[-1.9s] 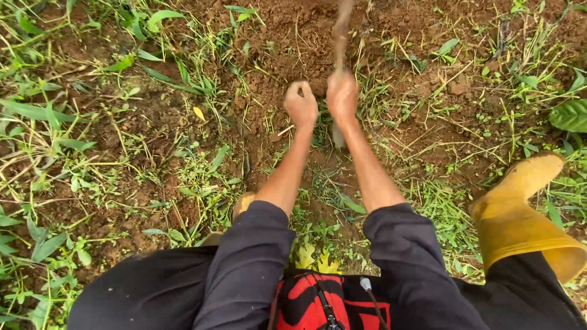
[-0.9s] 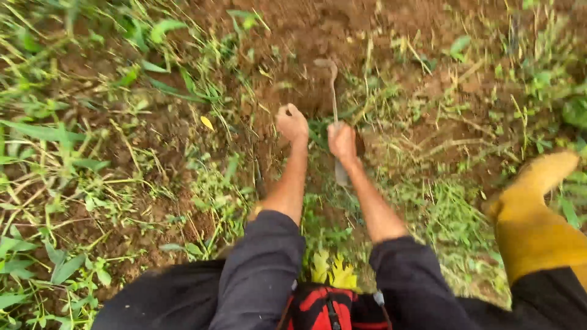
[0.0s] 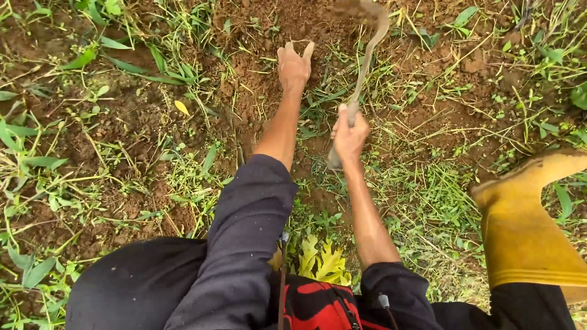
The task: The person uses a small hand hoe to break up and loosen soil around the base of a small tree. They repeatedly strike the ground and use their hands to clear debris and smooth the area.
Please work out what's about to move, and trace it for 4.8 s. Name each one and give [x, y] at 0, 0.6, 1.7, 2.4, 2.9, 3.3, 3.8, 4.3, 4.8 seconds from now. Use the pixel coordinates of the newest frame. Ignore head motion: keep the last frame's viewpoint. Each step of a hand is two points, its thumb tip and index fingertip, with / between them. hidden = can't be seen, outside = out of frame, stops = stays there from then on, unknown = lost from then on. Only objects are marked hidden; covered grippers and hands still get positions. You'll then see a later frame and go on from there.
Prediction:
curved metal hand hoe: [361, 81] [340, 86] [358, 93] [385, 106] [321, 114] [345, 104] [321, 140] [342, 47] [308, 130]
short pale stick: hidden hidden hidden hidden hidden [268, 85] [269, 86] [267, 84] [243, 92]
left hand: [312, 42]/[290, 43] [302, 59]/[291, 57] [299, 79]/[289, 76] [290, 102]/[288, 106] [274, 102]/[265, 104] [292, 103]/[291, 106] [277, 107]/[275, 108] [274, 108]/[277, 112] [264, 93]/[265, 95]
right hand: [343, 108]/[338, 118] [333, 109]/[328, 123] [338, 115]/[333, 126] [371, 121]/[364, 132] [306, 134]/[312, 139] [338, 128]/[338, 138] [312, 161]/[312, 168] [327, 66]/[326, 80] [305, 151]/[305, 155]

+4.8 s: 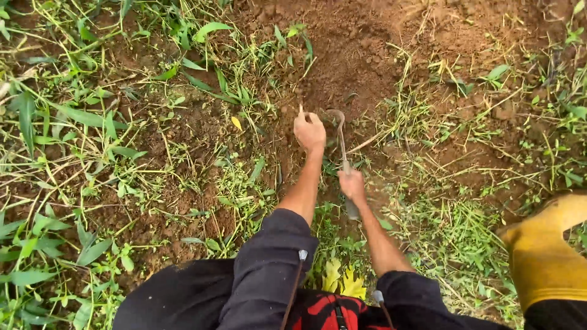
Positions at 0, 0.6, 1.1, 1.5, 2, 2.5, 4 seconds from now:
curved metal hand hoe: [344, 154] [327, 68] [347, 122] [307, 81] [327, 138] [386, 61] [484, 80]
short pale stick: [301, 110] [306, 105] [286, 135] stops
left hand: [312, 115]/[312, 117] [304, 120]/[304, 121] [305, 108]/[304, 106] [296, 111]/[294, 110] [301, 109]/[300, 108] [303, 105]/[302, 107] [410, 9]/[409, 13]
right hand: [339, 172]/[338, 176] [311, 85]/[324, 88] [343, 144]/[342, 149] [295, 100]/[306, 101] [328, 157]/[329, 157] [379, 85]/[377, 90] [457, 91]/[445, 99]

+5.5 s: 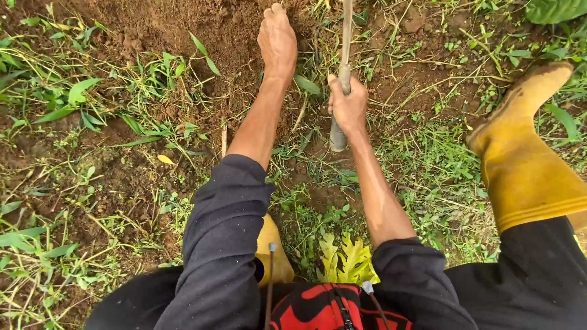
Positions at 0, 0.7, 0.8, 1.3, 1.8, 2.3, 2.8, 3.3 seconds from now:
curved metal hand hoe: [346, 50] [319, 63] [321, 61] [319, 72] [345, 99] [384, 83] [370, 48] [336, 60]
left hand: [272, 8]/[287, 21] [274, 23]/[281, 36] [275, 30]/[283, 37] [265, 60]/[266, 59] [276, 99]/[271, 91] [350, 15]/[313, 24] outside [298, 4]/[300, 7]
right hand: [332, 79]/[332, 88] [311, 91]/[310, 102] [314, 90]/[310, 99] [308, 98]/[304, 108] [331, 116]/[323, 129] [366, 104]/[357, 118] [351, 70]/[343, 82] [323, 79]/[314, 97]

